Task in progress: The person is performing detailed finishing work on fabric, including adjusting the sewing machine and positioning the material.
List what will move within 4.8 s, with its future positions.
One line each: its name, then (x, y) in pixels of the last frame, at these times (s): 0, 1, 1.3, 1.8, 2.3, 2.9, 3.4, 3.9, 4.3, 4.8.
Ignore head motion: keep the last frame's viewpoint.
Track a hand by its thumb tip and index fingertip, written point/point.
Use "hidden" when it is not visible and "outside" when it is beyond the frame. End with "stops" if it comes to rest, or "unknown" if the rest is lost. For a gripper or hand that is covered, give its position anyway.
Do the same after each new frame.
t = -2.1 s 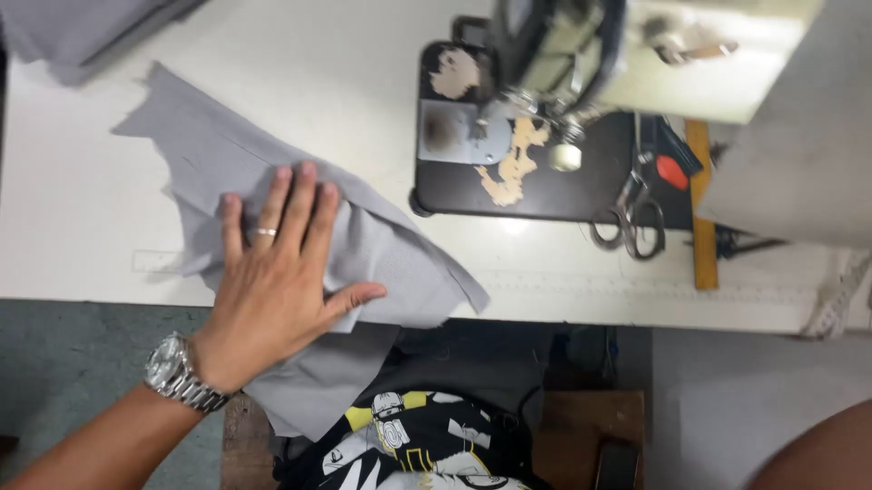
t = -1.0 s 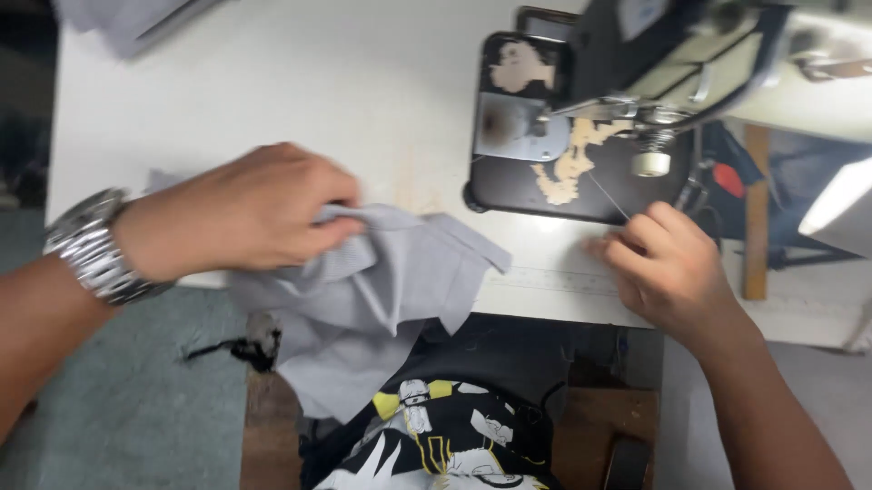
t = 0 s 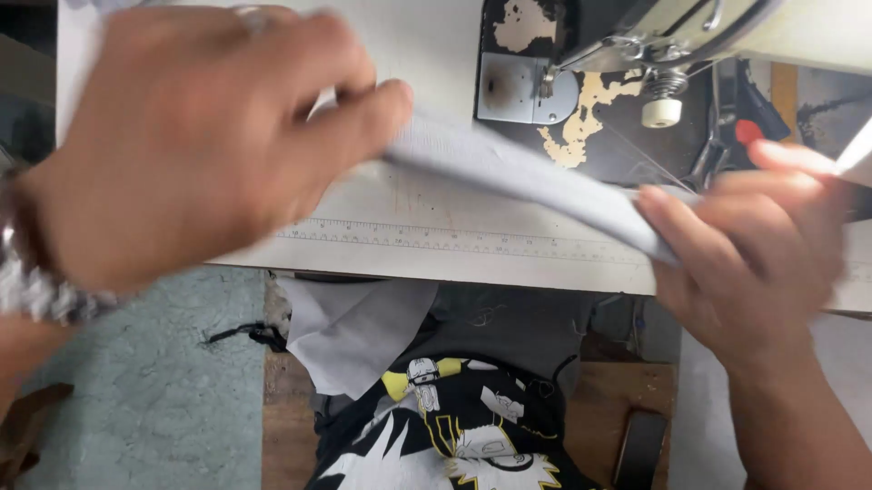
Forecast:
grey fabric piece: (511, 170) (422, 198) (440, 206) (454, 200) (435, 237) (316, 124) (371, 164) (484, 135) (487, 143) (477, 140)
black thread snips: hidden hidden hidden hidden hidden outside outside (808, 231) (596, 233) (573, 181)
left hand: (391, 132)/(361, 133) (347, 272)/(326, 227) (266, 265)/(251, 240) (324, 294)/(324, 289) (372, 277)/(388, 271) (279, 165)/(247, 82) (327, 129)/(334, 92) (541, 171)/(535, 142) (528, 185)/(517, 155) (535, 184)/(532, 158)
right hand: (648, 214)/(627, 201) (478, 233)/(481, 210) (541, 227)/(562, 190) (480, 250)/(489, 229) (440, 353)/(447, 340) (724, 181)/(732, 173) outside outside (583, 227)/(577, 220) (560, 170)/(569, 160)

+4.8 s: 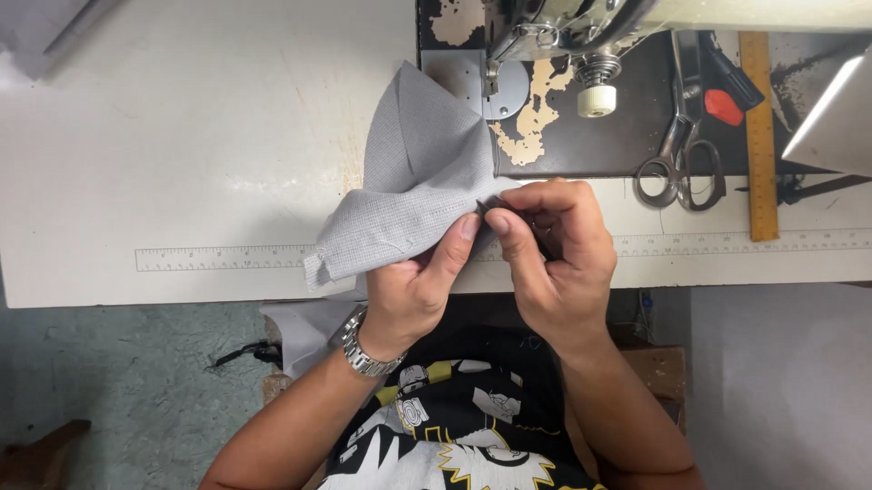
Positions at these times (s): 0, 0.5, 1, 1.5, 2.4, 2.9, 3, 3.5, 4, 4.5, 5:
grey fabric piece: (416, 184) (413, 189) (418, 199) (426, 216) (437, 224) (447, 224) (450, 227) (457, 246) stops
black thread snips: (515, 220) (515, 220) (536, 255) (554, 261) (577, 285) (580, 296) (593, 303) (600, 299) (585, 314) (586, 321) (547, 310)
left hand: (482, 223)/(475, 196) (472, 227)/(471, 202) (484, 245)/(485, 218) (482, 276)/(490, 250) (483, 286)/(495, 273) (501, 299)/(505, 296) (507, 301)/(514, 299) (511, 308)/(496, 325) (500, 316)/(488, 339) (489, 318)/(475, 337) (474, 317)/(434, 344)
right hand: (503, 208)/(512, 195) (503, 206)/(514, 191) (503, 228)/(512, 208) (513, 257)/(531, 255) (527, 263)/(536, 274) (541, 273)/(547, 274) (540, 287)/(545, 293) (542, 280)/(542, 258) (538, 292)/(537, 283) (533, 313)/(539, 282) (542, 333)/(542, 325)

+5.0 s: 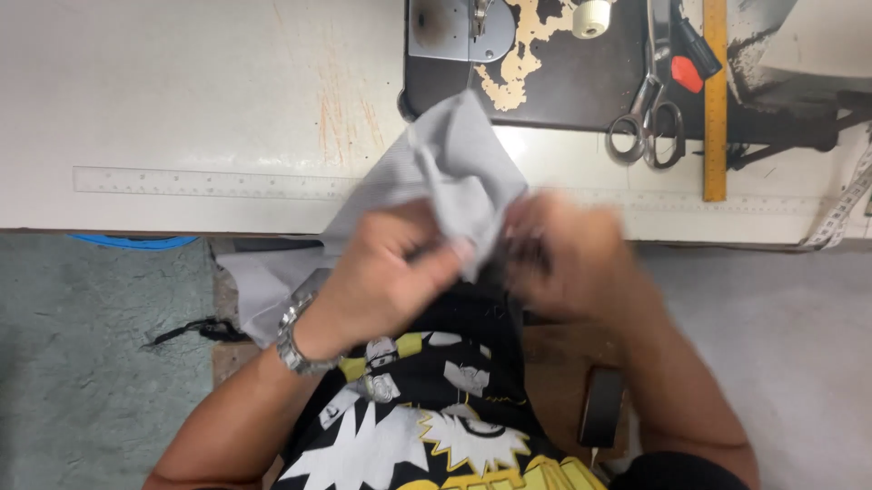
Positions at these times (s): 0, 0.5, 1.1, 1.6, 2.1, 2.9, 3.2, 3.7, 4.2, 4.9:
grey fabric piece: (443, 184) (457, 191) (524, 233) (487, 215) (457, 228) (469, 229) (458, 240) (464, 240) (456, 249) (463, 249)
black thread snips: (525, 255) (577, 230) (652, 204) (625, 83) (635, 80) stops
left hand: (457, 252)/(416, 280) (477, 282)/(461, 193) (477, 245)/(392, 219) (464, 186)/(386, 194) (471, 184)/(418, 225) (477, 194)/(408, 232) (479, 200)/(417, 233) (477, 190)/(404, 226) (472, 182)/(407, 216) (481, 186)/(412, 219)
right hand: (518, 281)/(518, 271) (533, 232)/(535, 234) (610, 213)/(601, 201) (575, 96)/(615, 56) (454, 274)/(472, 222) (495, 237)/(507, 232) (484, 212)/(490, 216) (519, 232)/(524, 237) (512, 249)/(516, 259) (514, 275)/(521, 281)

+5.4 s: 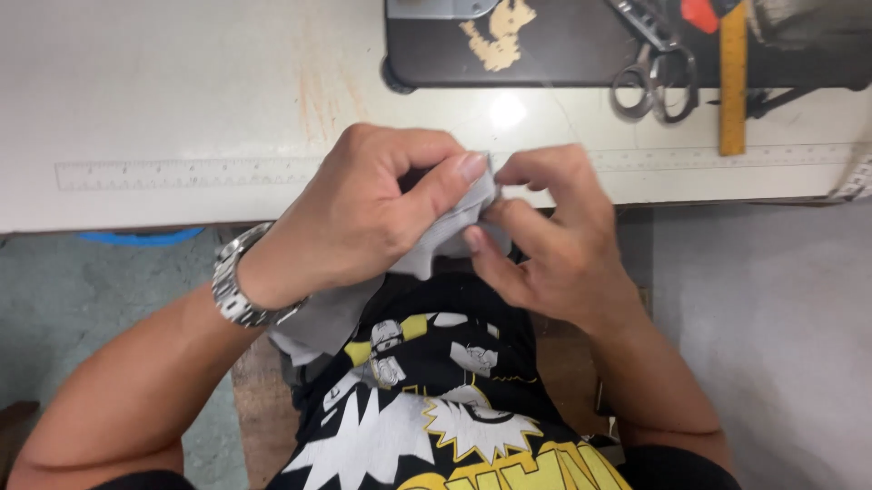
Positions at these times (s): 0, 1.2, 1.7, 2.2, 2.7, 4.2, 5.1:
grey fabric piece: (456, 225) (448, 254) (457, 260) (485, 157) (518, 166) (459, 144) (391, 139)
left hand: (479, 159)/(419, 216) (472, 156)/(440, 199) (428, 287)/(406, 269) (260, 77)/(295, 91) (417, 280)/(418, 262) (418, 169)/(412, 160) (369, 140)/(399, 152)
right hand: (478, 230)/(488, 207) (504, 262)/(511, 270) (485, 227)/(486, 207) (622, 125)/(613, 146) (476, 164)/(477, 156) (452, 155)/(448, 148) (457, 187)/(480, 124)

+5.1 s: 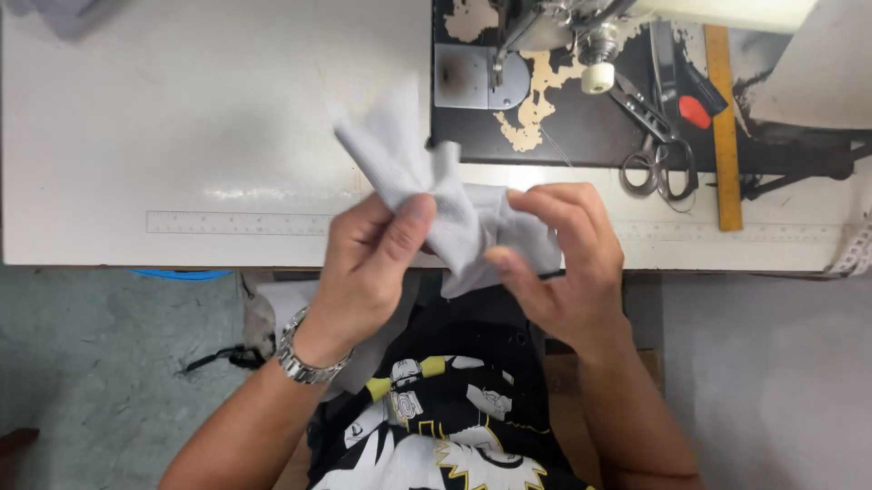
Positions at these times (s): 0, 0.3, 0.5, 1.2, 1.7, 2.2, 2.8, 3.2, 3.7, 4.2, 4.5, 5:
grey fabric piece: (443, 204) (438, 200) (449, 216) (480, 220) (508, 236) (505, 263) (479, 327) (518, 323) (461, 301) (367, 177) (356, 173) (351, 177)
left hand: (427, 205)/(447, 214) (427, 224)/(434, 221) (427, 228)/(445, 226) (477, 269)/(471, 248) (481, 277)/(471, 249) (475, 283)/(481, 281) (455, 315)/(454, 293) (482, 332)/(491, 288) (422, 245)/(458, 248) (468, 308)/(456, 258) (491, 295)/(481, 254) (486, 289)/(482, 254)
right hand: (495, 247)/(516, 195) (474, 248)/(479, 238) (494, 247)/(502, 234) (499, 268)/(527, 261) (559, 275)/(596, 259) (519, 298)/(521, 294) (488, 310)/(491, 307) (505, 330)/(511, 328) (659, 265)/(638, 259) (564, 230)/(562, 225) (489, 214)/(498, 212) (495, 220)/(498, 217)

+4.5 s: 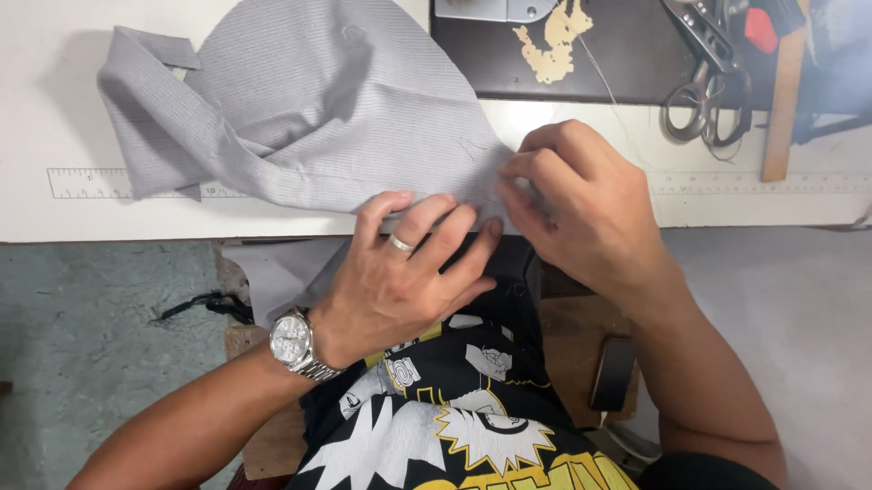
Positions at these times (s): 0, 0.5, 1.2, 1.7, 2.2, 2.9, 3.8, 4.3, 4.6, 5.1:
grey fabric piece: (334, 122) (327, 127) (315, 126) (321, 131) (339, 140) (344, 142) (336, 132) (350, 132) (377, 141) (347, 143)
left hand: (501, 271)/(492, 226) (495, 266)/(492, 226) (493, 272)/(473, 242) (473, 233)/(475, 227) (512, 215)/(484, 225) (524, 169)/(455, 197) (519, 175)/(447, 201) (521, 178)/(461, 211) (509, 190)/(450, 216) (508, 208)/(469, 224)
right hand: (501, 176)/(512, 173) (508, 183)/(513, 180) (496, 203)/(496, 194) (641, 194)/(639, 190) (554, 217)/(564, 218) (522, 253)/(544, 236) (557, 194)/(556, 196) (564, 230)/(567, 233) (626, 189)/(616, 190) (637, 288)/(611, 275)

